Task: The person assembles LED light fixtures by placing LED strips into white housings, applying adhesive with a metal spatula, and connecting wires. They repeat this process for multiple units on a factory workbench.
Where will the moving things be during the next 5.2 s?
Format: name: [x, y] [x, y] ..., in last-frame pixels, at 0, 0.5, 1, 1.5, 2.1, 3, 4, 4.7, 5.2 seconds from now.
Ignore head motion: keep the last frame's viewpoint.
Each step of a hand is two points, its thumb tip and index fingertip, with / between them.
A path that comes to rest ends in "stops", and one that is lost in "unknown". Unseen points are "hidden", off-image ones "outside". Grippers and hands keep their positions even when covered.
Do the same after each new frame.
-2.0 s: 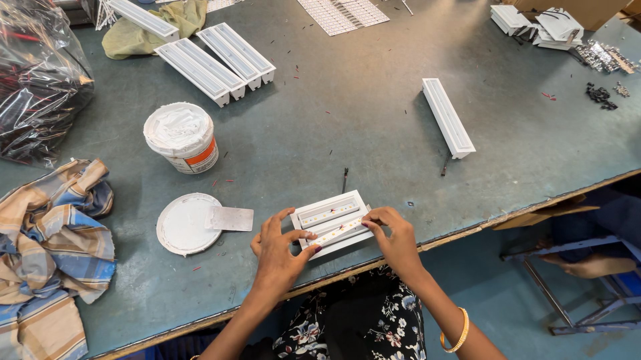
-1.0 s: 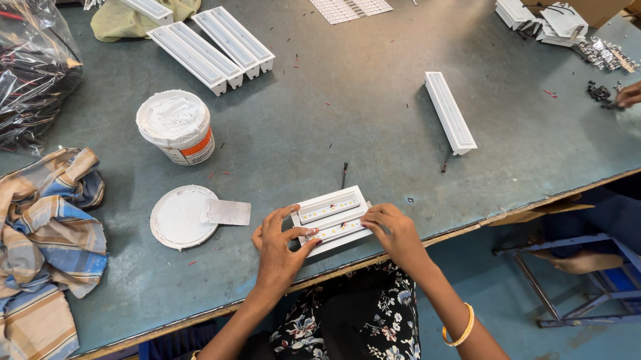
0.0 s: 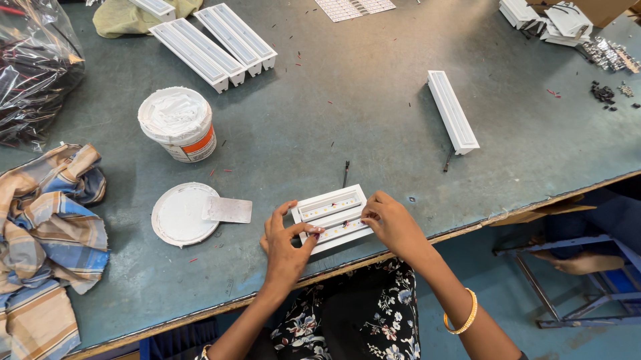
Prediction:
white double-channel light housing: [333, 219] [333, 218] [334, 218] [338, 207] [341, 227] [359, 267] [328, 238] stops
white LED strip: [340, 228] [339, 229] [340, 229] [341, 212] [348, 239] [359, 288] [334, 250] stops
left hand: [319, 239]/[320, 233] [325, 248]/[318, 239] [334, 254]/[336, 231] [327, 233]/[327, 216] [326, 247]/[332, 233] [340, 318]/[353, 294] [322, 277]/[330, 252] [328, 276]/[335, 247] [336, 273]/[337, 249]
right hand: [362, 221]/[366, 214] [361, 223]/[364, 201] [359, 225]/[361, 201] [381, 192]/[379, 185] [343, 249]/[337, 243] [380, 299]/[375, 280] [381, 268]/[378, 262] [376, 263]/[369, 247] [387, 261]/[380, 245]

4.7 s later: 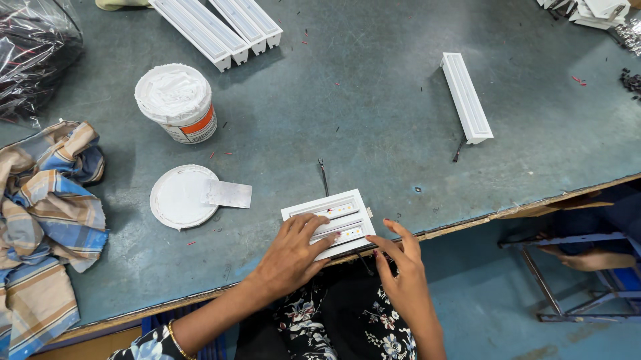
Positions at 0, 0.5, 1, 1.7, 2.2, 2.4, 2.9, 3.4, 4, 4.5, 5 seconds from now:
white double-channel light housing: [329, 226] [330, 226] [328, 224] [352, 226] [491, 189] [547, 163] [580, 116] [584, 97] stops
white LED strip: [334, 238] [336, 238] [335, 235] [351, 238] hidden hidden hidden hidden hidden hidden hidden
blue and beige plaid cloth: [48, 220] [48, 220] [48, 220] [48, 220] [48, 220] [48, 220] [48, 220] [48, 220] [48, 220] [48, 220] [13, 221]
left hand: [328, 264]/[337, 235] [337, 261]/[339, 237] [331, 258]/[339, 232] [320, 223]/[303, 184] [320, 209]/[309, 181] [320, 205]/[308, 180] [318, 193]/[306, 171] unknown
right hand: [378, 253]/[372, 236] [389, 251]/[383, 234] [368, 231]/[365, 224] [386, 229]/[391, 240] [523, 221]/[516, 214] [565, 186]/[560, 186] [587, 114]/[577, 120] [538, 106]/[547, 107] [502, 114]/[530, 107] [510, 140]/[525, 137] [509, 137]/[529, 133]

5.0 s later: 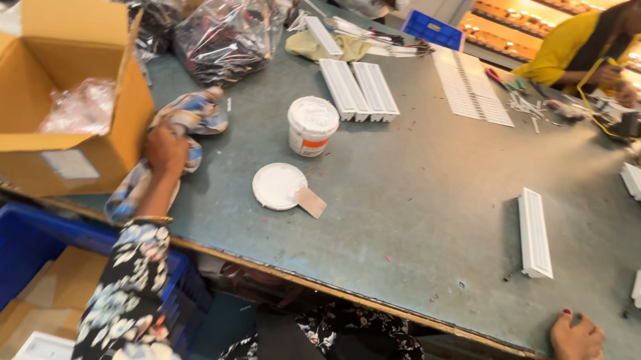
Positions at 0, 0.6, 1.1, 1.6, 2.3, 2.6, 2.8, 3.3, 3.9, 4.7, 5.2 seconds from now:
blue and beige plaid cloth: [172, 145] [474, 234] [459, 278] [454, 290] [446, 299] [452, 303] [459, 305] [423, 277] [402, 273] [412, 281] [411, 279]
left hand: [187, 128]/[172, 119] [416, 245]/[422, 230] [429, 280]/[438, 271] [412, 270]/[424, 263] [429, 341]/[446, 322] [422, 336]/[425, 329] [432, 339]/[429, 310] [411, 268]/[412, 257] [375, 271]/[388, 271] [384, 277]/[391, 260] [387, 259]/[389, 251]
right hand: [569, 294]/[593, 300] [454, 317]/[468, 287] [421, 303]/[430, 275] [427, 310]/[432, 283] [467, 315]/[456, 310] [462, 322]/[454, 312] [467, 319]/[469, 306] [624, 277]/[604, 248] [640, 318]/[619, 293] outside outside

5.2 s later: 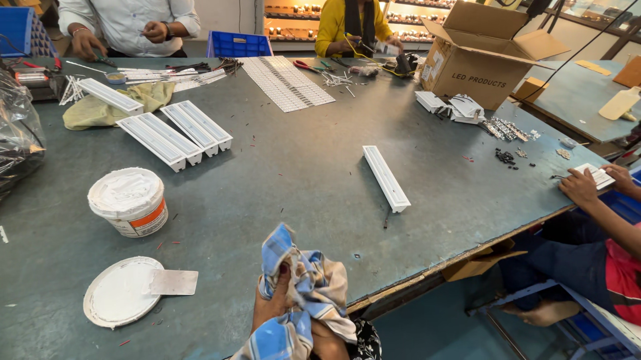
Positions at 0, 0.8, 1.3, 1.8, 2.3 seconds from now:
blue and beige plaid cloth: [298, 297] [340, 305] [301, 294] [143, 292] outside
left hand: [292, 277]/[292, 267] [349, 305]/[351, 290] [292, 290]/[289, 276] unknown
right hand: [583, 129]/[541, 140] [358, 297]/[385, 275] [327, 313]/[326, 295] [327, 258]/[319, 256] [328, 262]/[321, 259]

